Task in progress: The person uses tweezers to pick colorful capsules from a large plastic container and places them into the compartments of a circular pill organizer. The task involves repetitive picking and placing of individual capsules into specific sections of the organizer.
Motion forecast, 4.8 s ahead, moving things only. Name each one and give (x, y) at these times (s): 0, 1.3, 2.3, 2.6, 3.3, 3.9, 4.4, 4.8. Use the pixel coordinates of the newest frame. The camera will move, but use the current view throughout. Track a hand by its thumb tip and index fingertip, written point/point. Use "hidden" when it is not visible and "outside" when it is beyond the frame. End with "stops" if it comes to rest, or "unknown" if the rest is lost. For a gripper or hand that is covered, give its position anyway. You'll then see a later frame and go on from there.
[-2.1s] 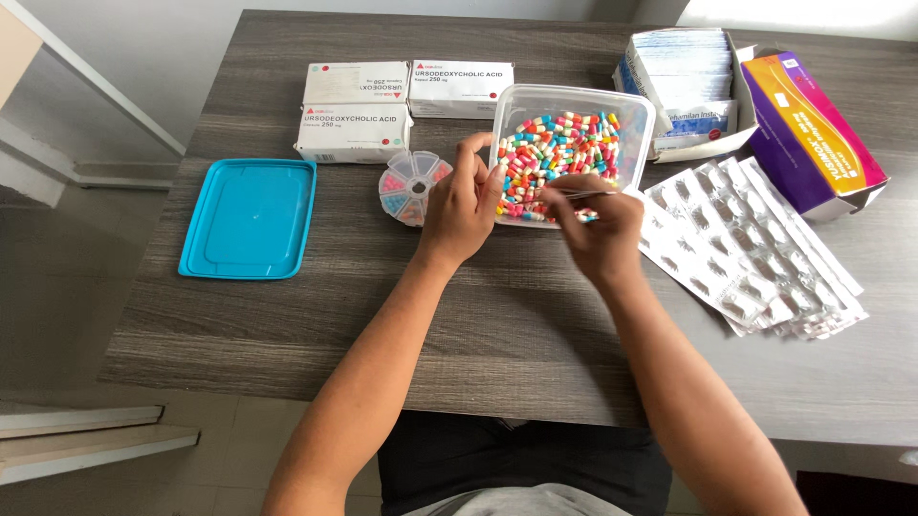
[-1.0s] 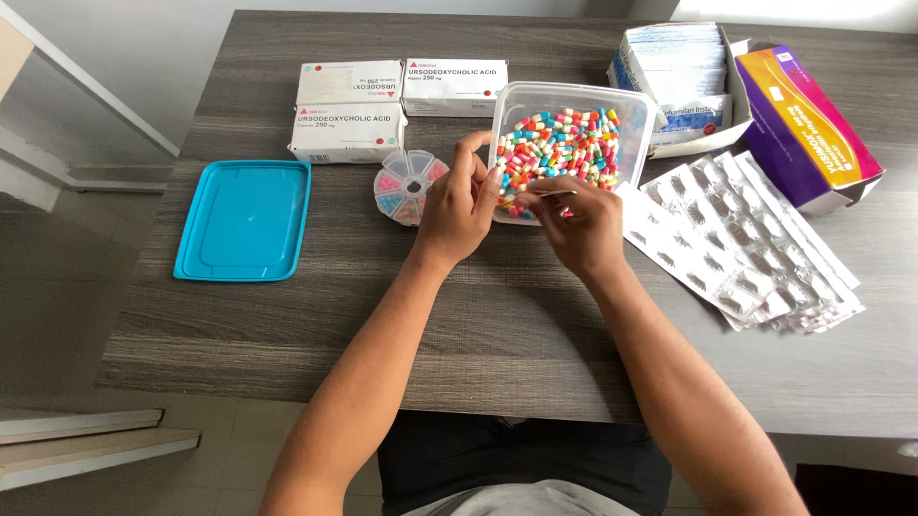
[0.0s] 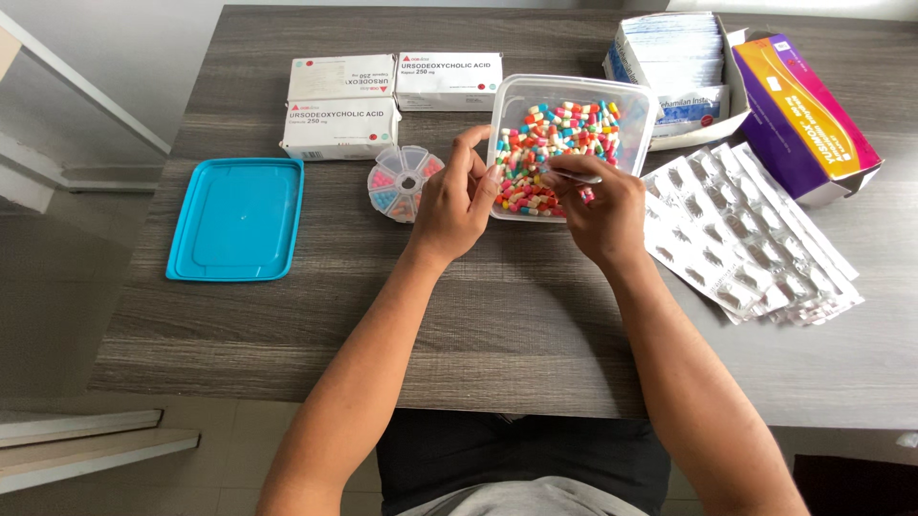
clear plastic container of capsules: (571, 146) (550, 151) (542, 155) stops
metal tweezers: (571, 176) (590, 169) (593, 171) (589, 176) (492, 176) (459, 171) (518, 178) (587, 169)
round pill organizer: (407, 183) (407, 183) (407, 183) (424, 193) stops
left hand: (499, 168)/(490, 131) (487, 160)/(481, 143) (442, 184)/(387, 132) (421, 185)/(390, 149) (428, 179)/(390, 127) (430, 180)/(392, 128) (415, 181)/(375, 132) (408, 186)/(368, 143)
right hand: (546, 175)/(551, 163) (580, 163)/(578, 162) (584, 164)/(582, 168) (575, 169)/(574, 172) (473, 181)/(482, 180) (438, 173)/(465, 179) (498, 177)/(506, 178) (556, 165)/(561, 159)

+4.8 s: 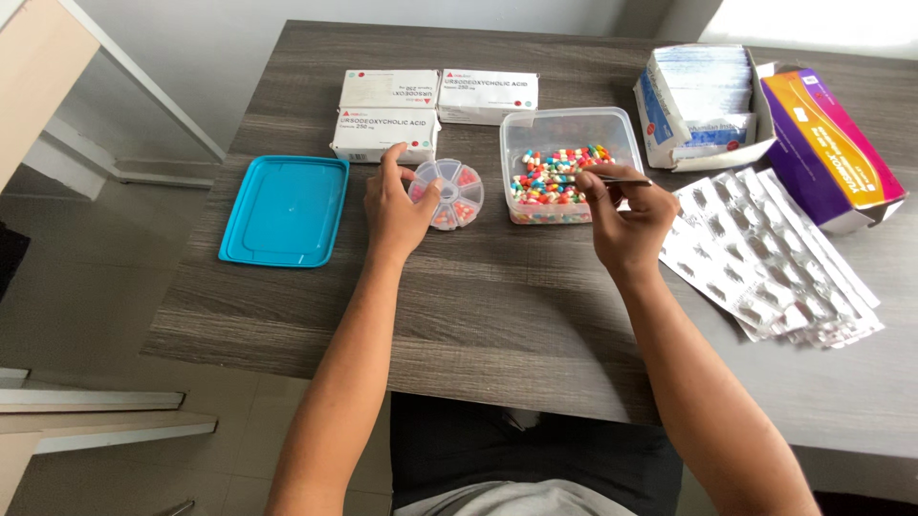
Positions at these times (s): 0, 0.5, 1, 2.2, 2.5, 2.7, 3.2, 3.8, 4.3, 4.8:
clear plastic container of capsules: (569, 163) (572, 165) (590, 155) (591, 153) (587, 152) (586, 153) (581, 153) (569, 164) stops
metal tweezers: (608, 178) (658, 169) (639, 173) (578, 166) (565, 161) (556, 164) (562, 159) (611, 169) (610, 178) (562, 151)
left hand: (438, 187)/(405, 145) (514, 171)/(500, 165) (526, 163)/(512, 161) (523, 175)/(515, 163) (522, 174)/(514, 163) (525, 176)/(515, 164) (527, 177)/(515, 164) (522, 168)/(504, 159) (480, 188)/(440, 146) (464, 188)/(445, 157)
right hand: (580, 172)/(584, 167) (626, 155)/(632, 153) (619, 164)/(625, 156) (553, 166)/(560, 160) (540, 166)/(556, 158) (538, 169)/(549, 165) (544, 164)/(558, 160) (595, 165)/(603, 162) (595, 172)/(601, 168) (544, 155)/(556, 155)

